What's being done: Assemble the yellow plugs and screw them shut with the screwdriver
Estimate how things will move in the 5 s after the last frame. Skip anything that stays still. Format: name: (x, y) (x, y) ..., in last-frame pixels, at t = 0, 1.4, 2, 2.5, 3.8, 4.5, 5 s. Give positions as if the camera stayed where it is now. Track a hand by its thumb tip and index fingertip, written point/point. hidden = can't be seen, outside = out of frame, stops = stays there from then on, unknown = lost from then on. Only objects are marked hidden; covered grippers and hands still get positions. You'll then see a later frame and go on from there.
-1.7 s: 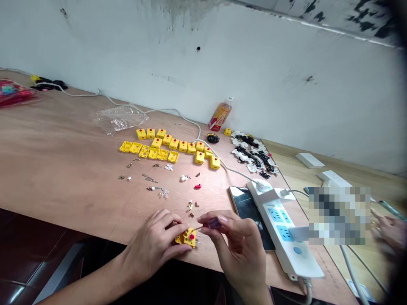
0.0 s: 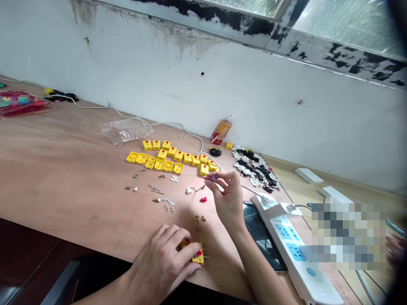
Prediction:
screwdriver with clear purple and red handle: (211, 180) hidden (228, 264) (223, 262) (231, 257) (223, 262) (227, 261)
left hand: (196, 261)/(199, 250) (198, 270)/(203, 242) (196, 264)/(202, 251) (195, 262)/(202, 252) (194, 262)/(201, 253) (192, 262)/(201, 249) (193, 260)/(202, 239)

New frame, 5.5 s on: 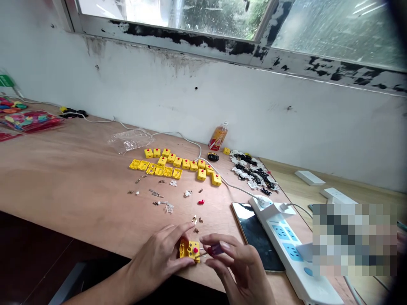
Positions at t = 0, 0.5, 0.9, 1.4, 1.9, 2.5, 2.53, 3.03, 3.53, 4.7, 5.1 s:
screwdriver with clear purple and red handle: (213, 250) (233, 225) (216, 214) (224, 217) stops
small white plastic cord clamp: hidden hidden hidden hidden hidden hidden hidden (174, 183) (163, 189) hidden hidden
left hand: (190, 260)/(196, 225) (189, 259)/(198, 229) (161, 215)/(165, 212) (131, 188)/(134, 189) (131, 186)/(136, 184) (147, 174)/(148, 176) (148, 174)/(149, 176) (170, 183)/(170, 186) (160, 183)/(162, 186) unknown
right hand: (214, 256)/(222, 251) (225, 221)/(225, 204) (219, 225)/(213, 218) (191, 254)/(186, 250) (190, 255)/(183, 250) (191, 253)/(183, 248) (192, 252)/(183, 247) (193, 250)/(184, 245) (180, 185)/(176, 185) (189, 190)/(187, 193) (204, 223)/(204, 228)

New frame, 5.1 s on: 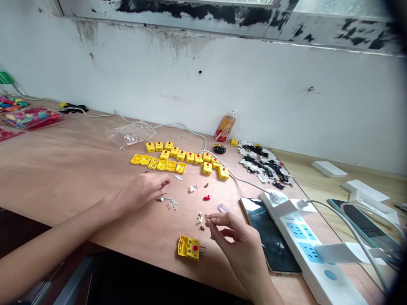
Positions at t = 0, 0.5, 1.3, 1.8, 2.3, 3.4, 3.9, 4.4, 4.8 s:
screwdriver with clear purple and red handle: (225, 210) (225, 210) (225, 210) (225, 210) (227, 213) (208, 217) (203, 214) (199, 215) (198, 216)
left hand: (165, 187)/(166, 191) (185, 233)/(185, 227) (186, 248)/(193, 244) (189, 244)/(194, 238) (177, 236)/(182, 241) (173, 236)/(180, 235) (170, 234)/(180, 238) stops
right hand: (210, 221)/(211, 227) (194, 243)/(192, 248) (187, 240)/(194, 248) (186, 236)/(194, 245) (229, 213)/(221, 196) (212, 220)/(223, 202) (208, 217)/(219, 201) (204, 218)/(214, 201) (201, 219)/(212, 202)

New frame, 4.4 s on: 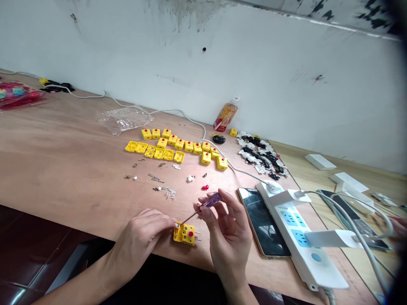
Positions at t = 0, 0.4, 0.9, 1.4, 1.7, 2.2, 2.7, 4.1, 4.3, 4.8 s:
screwdriver with clear purple and red handle: (203, 207) (201, 207) (201, 208) (198, 208) (197, 208) (201, 211) (195, 220) (193, 223) (190, 218) (191, 221)
left hand: (167, 223)/(179, 227) (167, 224)/(179, 228) (167, 223)/(179, 228) (167, 225)/(179, 228) (172, 226)/(180, 228) (176, 227)/(180, 229) stops
right hand: (205, 209)/(217, 191) (202, 209)/(215, 192) (204, 211)/(214, 194) (200, 211)/(209, 194) (197, 212)/(207, 194) (204, 214)/(216, 198) (193, 223)/(206, 216) (188, 226)/(200, 222) (188, 225)/(192, 218) (188, 226)/(200, 222)

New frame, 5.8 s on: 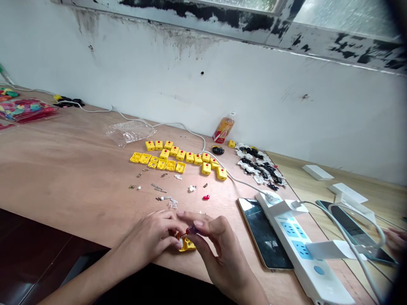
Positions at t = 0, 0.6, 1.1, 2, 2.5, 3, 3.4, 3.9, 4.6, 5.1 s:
screwdriver with clear purple and red handle: (191, 230) (196, 226) (190, 231) (245, 246) (247, 248) (249, 249) (251, 249) (251, 250) (241, 261) (233, 259)
left hand: (180, 239)/(185, 241) (183, 235)/(183, 243) (179, 237)/(185, 240) (145, 193)/(147, 196) (158, 174)/(161, 176) (166, 171)/(165, 177) (162, 165)/(166, 170) (164, 170)/(165, 175) (190, 244)/(178, 236) (188, 246)/(175, 242)
right hand: (191, 236)/(196, 233) (194, 231)/(206, 228) (191, 236)/(194, 233) (250, 250)/(267, 248) unknown

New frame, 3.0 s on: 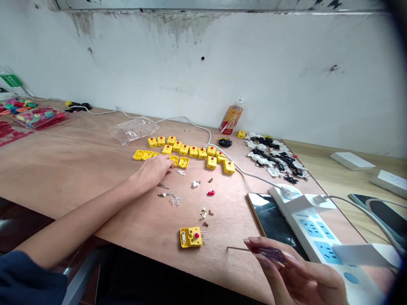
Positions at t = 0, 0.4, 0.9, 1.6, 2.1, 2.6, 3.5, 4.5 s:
open yellow plug with red button: (191, 237) (191, 237) (191, 237) (191, 237) (191, 237) (191, 237) (183, 242) (186, 240)
screwdriver with clear purple and red handle: (254, 252) (257, 252) (257, 253) (241, 267) (232, 264) (213, 253) (185, 239) (188, 236)
left hand: (168, 168)/(167, 174) (163, 162)/(167, 167) (166, 167)/(167, 172) (187, 244)/(176, 235) (185, 246)/(172, 241) (188, 259)/(189, 227) (185, 243)/(191, 243) (188, 245)/(188, 246)

